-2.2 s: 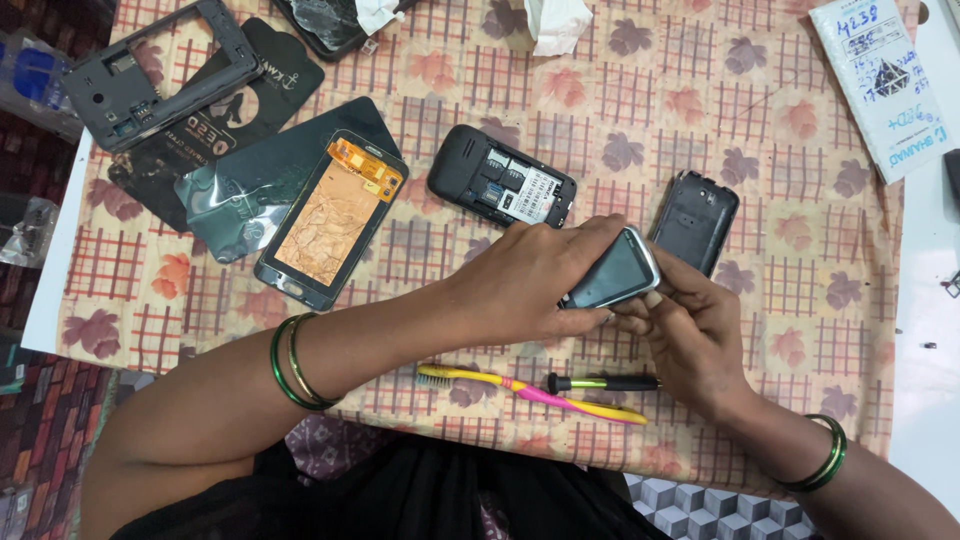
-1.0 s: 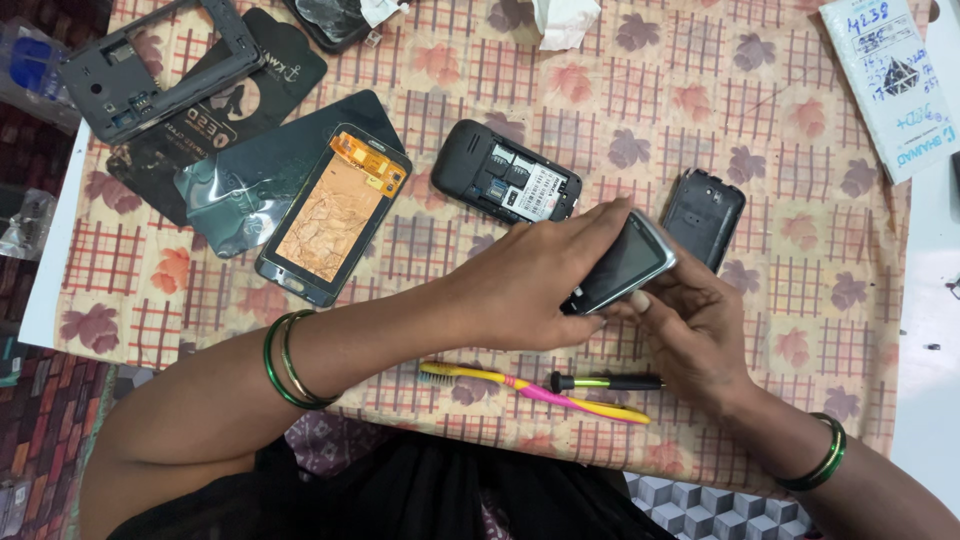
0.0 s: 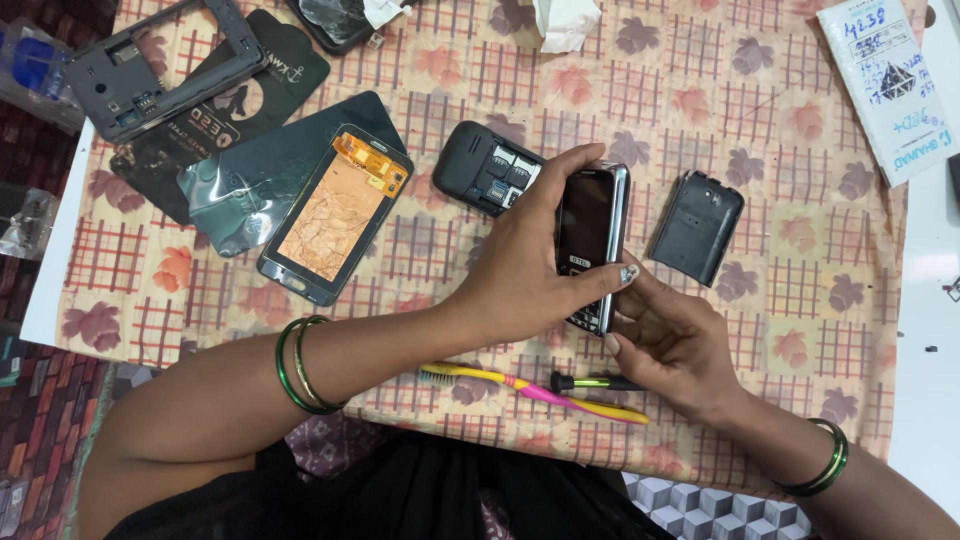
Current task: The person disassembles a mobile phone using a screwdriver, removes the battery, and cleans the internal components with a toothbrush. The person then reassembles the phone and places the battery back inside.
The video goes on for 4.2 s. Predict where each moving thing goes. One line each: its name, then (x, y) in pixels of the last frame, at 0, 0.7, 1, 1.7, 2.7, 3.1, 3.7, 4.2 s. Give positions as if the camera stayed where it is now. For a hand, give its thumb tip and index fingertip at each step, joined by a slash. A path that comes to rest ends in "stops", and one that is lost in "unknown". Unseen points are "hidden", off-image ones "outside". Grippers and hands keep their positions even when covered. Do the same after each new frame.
black and silver keypad phone: (591, 247) (595, 256) (596, 254) (620, 300) (612, 297) (598, 298) (597, 288) (552, 243)
dark gray notched battery cover: (696, 226) (696, 226) (696, 226) (696, 226) (696, 226) (696, 226) (696, 226) (717, 205)
left hand: (623, 278)/(594, 149) (612, 317)/(616, 141) (612, 311)/(624, 135) (594, 350)/(679, 198) (566, 360)/(668, 221) (536, 363)/(663, 236) (543, 349)/(625, 212) (571, 240)/(590, 215)
right hand: (618, 341)/(624, 257) (626, 345)/(627, 259) (622, 339)/(624, 260) (653, 319)/(658, 256) (656, 312)/(646, 249) (667, 300)/(641, 252) (664, 295)/(634, 239) (697, 256)/(674, 215)

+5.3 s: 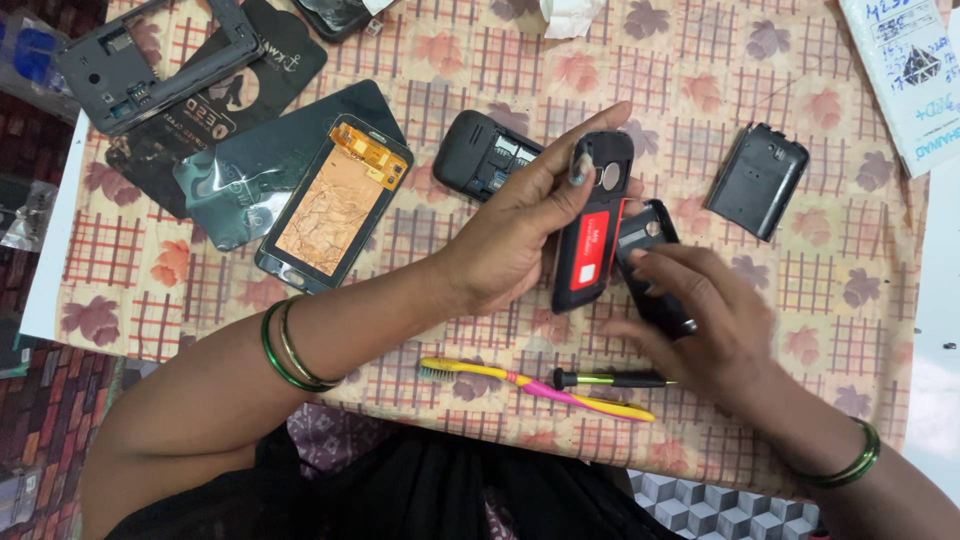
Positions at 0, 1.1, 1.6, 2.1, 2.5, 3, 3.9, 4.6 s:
black and silver keypad phone: (591, 222) (551, 309) (547, 300) (552, 301) (558, 300) (549, 298) (551, 306) (556, 306)
red phone battery: (591, 251) (567, 309) (562, 301) (564, 303) (566, 303) (562, 301) (563, 309) (571, 307)
left hand: (586, 167)/(620, 115) (497, 340)/(538, 268) (494, 326)/(545, 243) (503, 290)/(539, 265) (524, 329)/(557, 255) (478, 313)/(533, 254) (480, 290)/(523, 255) (502, 287)/(532, 259)
right hand: (600, 331)/(642, 254) (611, 363)/(597, 298) (604, 347)/(600, 286) (640, 307)/(624, 274) (638, 296)/(637, 276) (623, 326)/(620, 301) (628, 325)/(605, 308) (630, 308)/(618, 288)

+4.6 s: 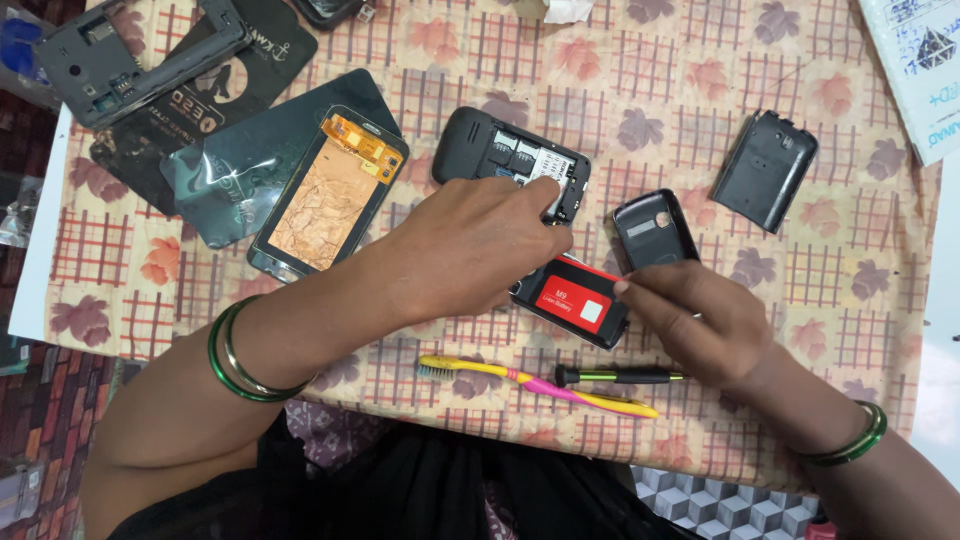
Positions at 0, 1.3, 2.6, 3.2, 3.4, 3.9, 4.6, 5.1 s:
black and silver keypad phone: (561, 295) (569, 284) (587, 305) (583, 306) (574, 293) stops
red phone battery: (576, 297) (463, 282) hidden hidden (420, 308) stops
yellow and pink toothbrush: (537, 386) (535, 381) (680, 263) (722, 344) (707, 336) (700, 267) (704, 277) (657, 366)
left hand: (505, 276)/(536, 248) (440, 310)/(436, 257) (582, 292)/(572, 271) (590, 312)/(591, 302) (520, 310)/(554, 225) (502, 300)/(543, 241) (503, 300)/(544, 237) (503, 300)/(534, 240)
right hand: (637, 298)/(625, 278) (592, 426)/(615, 402) (697, 265)/(697, 236) (718, 367)/(703, 336) (689, 314)/(707, 318) (704, 258)/(713, 258) (699, 267)/(705, 268) (635, 368)/(670, 368)

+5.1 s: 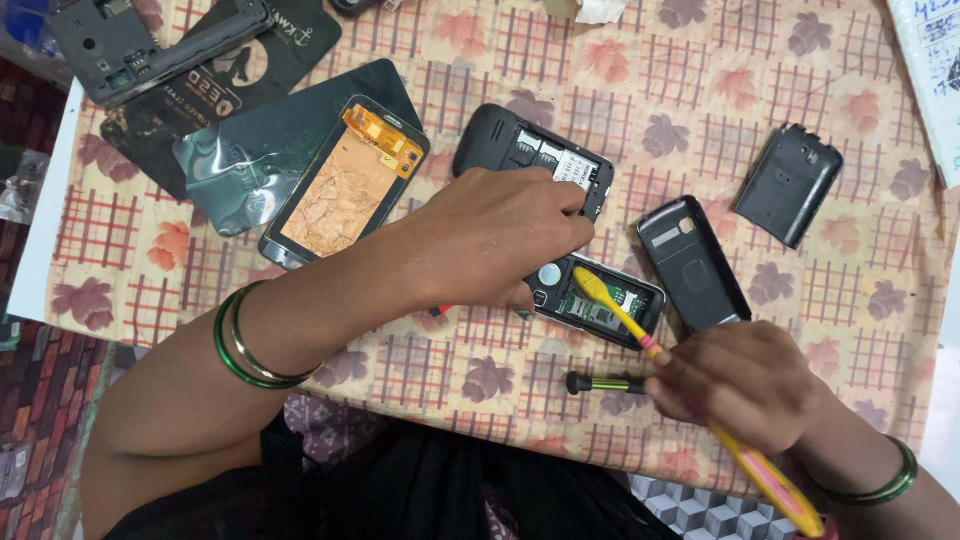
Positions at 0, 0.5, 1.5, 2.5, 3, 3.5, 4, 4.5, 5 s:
yellow and pink toothbrush: (675, 375) (636, 377) (643, 377) (617, 394) (647, 366) (767, 250) (747, 257) (758, 248) (777, 253)
left hand: (518, 305)/(553, 247) (526, 304)/(548, 242) (526, 327)/(555, 255) (532, 327)/(548, 253) (532, 328)/(553, 247) (523, 324)/(551, 244) stops
right hand: (650, 377)/(686, 379) (602, 372)/(637, 386) (623, 391)/(631, 363) (613, 415)/(644, 422) (634, 389)/(627, 371) (811, 241)/(817, 246) (774, 256)/(778, 258) (777, 247)/(783, 248) (815, 240)/(827, 240)

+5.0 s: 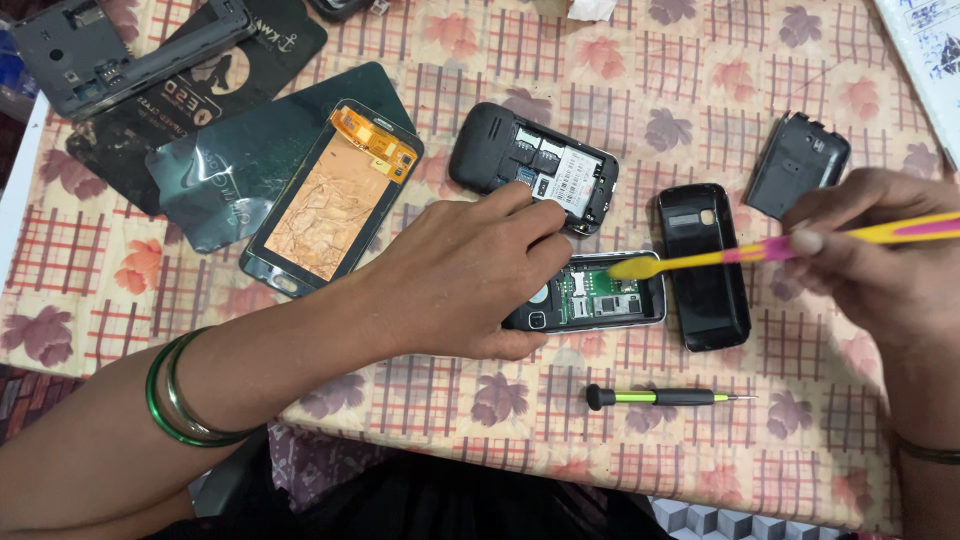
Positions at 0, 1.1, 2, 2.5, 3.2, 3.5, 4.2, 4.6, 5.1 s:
black and silver keypad phone: (583, 293) (582, 293) (602, 294) (604, 283) (592, 300) (579, 305) (586, 314) (590, 300) (595, 294)
yellow and pink toothbrush: (777, 249) (793, 270) (753, 273) (723, 293) (845, 281) (773, 260) (801, 275) (804, 299) (747, 300)
left hand: (525, 344)/(550, 251) (522, 344)/(550, 249) (552, 287)/(552, 278) (578, 307)/(545, 295) (541, 342)/(543, 285) (528, 356)/(534, 280) (535, 362)/(521, 292) (544, 331)/(505, 295) (555, 335)/(519, 285)
right hand: (815, 232)/(826, 231) (821, 245)/(833, 261) (776, 261)/(772, 260) (771, 276)/(767, 272) (883, 262)/(859, 270) (804, 238)/(787, 248) (832, 249)/(814, 257) (842, 303)/(812, 283) (796, 294)/(770, 281)

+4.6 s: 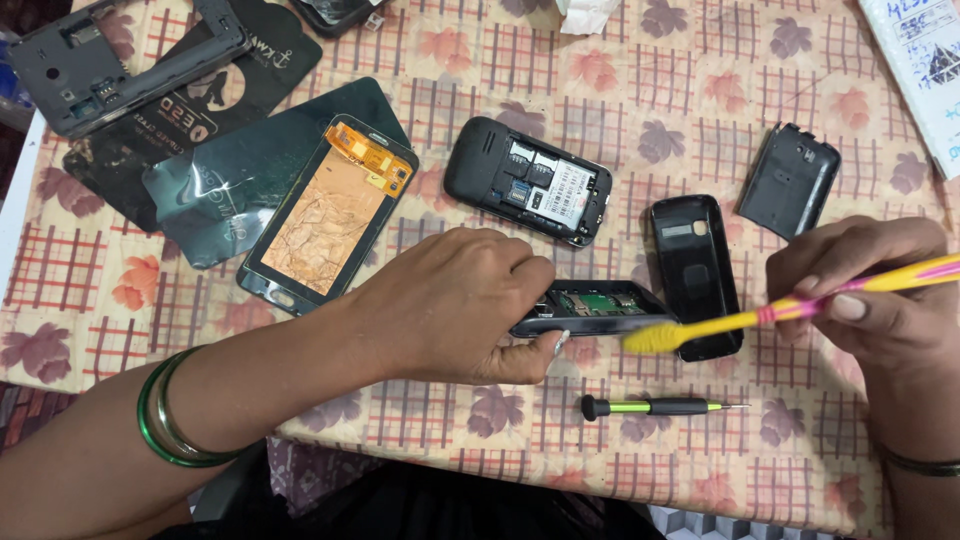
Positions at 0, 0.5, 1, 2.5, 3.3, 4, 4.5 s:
black and silver keypad phone: (588, 309) (593, 303) (588, 303) (602, 318) (591, 306) (598, 298) (602, 290)
yellow and pink toothbrush: (802, 307) (745, 309) (867, 232) (700, 349) (685, 349) (688, 341) (750, 346)
left hand: (542, 341)/(504, 304) (553, 345)/(518, 294) (533, 349)/(554, 268) (545, 353)/(557, 282) (529, 338)/(571, 255) (560, 345)/(558, 257) (566, 328)/(551, 261)
right hand: (840, 312)/(809, 292) (794, 303)/(768, 290) (871, 247)/(868, 223) (636, 372)/(660, 331) (625, 387)/(657, 330) (638, 343)/(673, 312) (642, 335)/(721, 333)

